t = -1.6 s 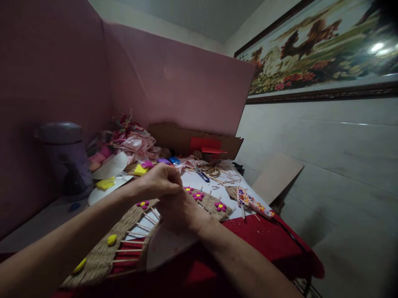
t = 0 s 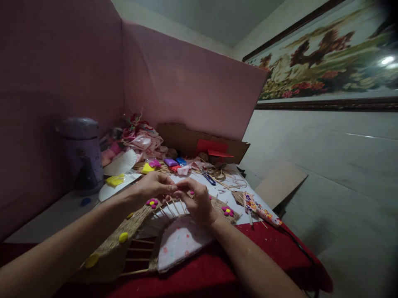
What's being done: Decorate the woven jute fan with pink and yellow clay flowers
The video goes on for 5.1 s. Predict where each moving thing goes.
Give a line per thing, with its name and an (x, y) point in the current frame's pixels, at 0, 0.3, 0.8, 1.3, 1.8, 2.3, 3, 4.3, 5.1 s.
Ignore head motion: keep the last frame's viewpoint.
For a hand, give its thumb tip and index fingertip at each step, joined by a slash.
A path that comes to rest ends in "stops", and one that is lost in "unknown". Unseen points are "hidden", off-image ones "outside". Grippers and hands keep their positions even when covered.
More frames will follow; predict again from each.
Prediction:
pink clay petal: hidden hidden (169, 193) (164, 174) (161, 179) (156, 177) (156, 182) (155, 182) (150, 200)
left hand: (181, 188)/(175, 194) (179, 189)/(174, 194) (171, 195)/(171, 198) (165, 176)/(167, 175) (159, 181)/(162, 180) (156, 184)/(159, 177) (158, 180)/(158, 186) (158, 179)/(156, 186) (150, 204)/(151, 202)
right hand: (176, 192)/(176, 189) (175, 194)/(175, 191) (172, 197)/(171, 195) (180, 186)/(179, 183) (179, 182)/(180, 181) (176, 185)/(177, 186) (180, 181)/(178, 183) (177, 184)/(177, 188) (180, 184)/(180, 182)

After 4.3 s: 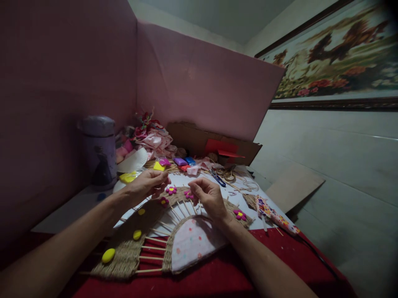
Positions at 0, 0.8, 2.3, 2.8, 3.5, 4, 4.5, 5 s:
pink clay petal: (168, 180) (162, 198) (161, 204) stops
left hand: (171, 177)/(169, 184) (162, 201)/(163, 200) (164, 200)/(164, 184) (166, 199)/(166, 187) (167, 205)/(167, 187) (166, 203)/(167, 188) (166, 200)/(166, 189) (163, 201)/(165, 189)

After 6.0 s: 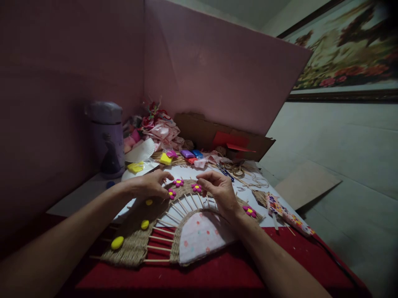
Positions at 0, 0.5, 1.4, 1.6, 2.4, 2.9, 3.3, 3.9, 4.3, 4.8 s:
pink clay petal: hidden hidden hidden hidden hidden hidden (184, 182) (168, 171) (153, 185) (143, 191)
small lump of pink clay: (198, 178) (198, 178) (199, 176) (199, 177) (193, 178) (188, 187) (192, 184) (194, 183) (195, 183) (191, 187)
left hand: (169, 195)/(174, 180) (168, 193)/(172, 181) (167, 183)/(168, 176) (166, 173)/(165, 171) (172, 166)/(171, 167) (191, 187)/(187, 195) (185, 183)/(186, 180) (169, 174)/(168, 173) (154, 189)/(153, 186) (147, 192)/(144, 192)
right hand: (199, 179)/(198, 179) (198, 179)/(198, 178) (200, 177)/(198, 178) (199, 178)/(199, 177) (194, 184)/(193, 176) (189, 192)/(189, 190) (192, 186)/(192, 187) (195, 184)/(195, 186) (194, 185)/(194, 186) (194, 187)/(192, 190)

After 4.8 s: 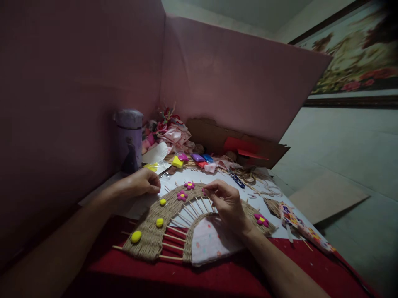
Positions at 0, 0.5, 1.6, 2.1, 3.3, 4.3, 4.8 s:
woven jute fan: (195, 214) (195, 214) (193, 212) (195, 207) stops
pink clay petal: (159, 190) (157, 186) (160, 179) (164, 187) (168, 189) stops
left hand: (162, 191)/(159, 191) (161, 189)/(156, 189) (166, 177)/(160, 180) (167, 183)/(164, 187) (169, 185)/(168, 189) (171, 189)/(167, 189) (168, 190)/(168, 189)
right hand: (206, 190)/(205, 192) (203, 195)/(199, 196) (191, 218)/(186, 219) (195, 213)/(192, 215) stops

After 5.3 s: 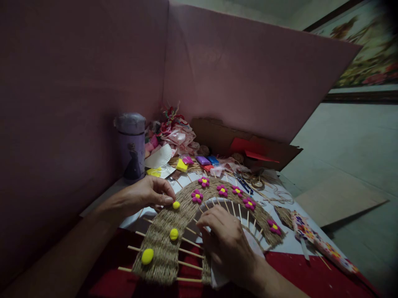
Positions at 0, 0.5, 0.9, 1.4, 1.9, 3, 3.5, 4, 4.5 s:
left hand: (175, 201)/(173, 200) (177, 198)/(175, 195) (173, 203)/(176, 198) (175, 199)/(177, 197) (176, 191)/(174, 194) (179, 193)/(176, 194) (176, 201)/(177, 199) (175, 191)/(177, 191) (177, 190)/(175, 191)

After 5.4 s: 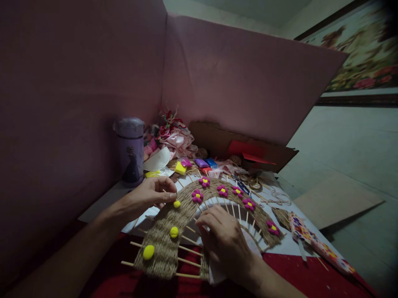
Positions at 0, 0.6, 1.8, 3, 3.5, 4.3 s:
left hand: (179, 196)/(175, 194) (174, 200)/(176, 196) (177, 196)/(177, 193) (157, 169)/(154, 178) (155, 174)/(155, 182) (193, 158)/(192, 157)
right hand: (202, 225)/(199, 230) (203, 223)/(201, 230) (202, 224)/(198, 226) (238, 182)/(234, 189) stops

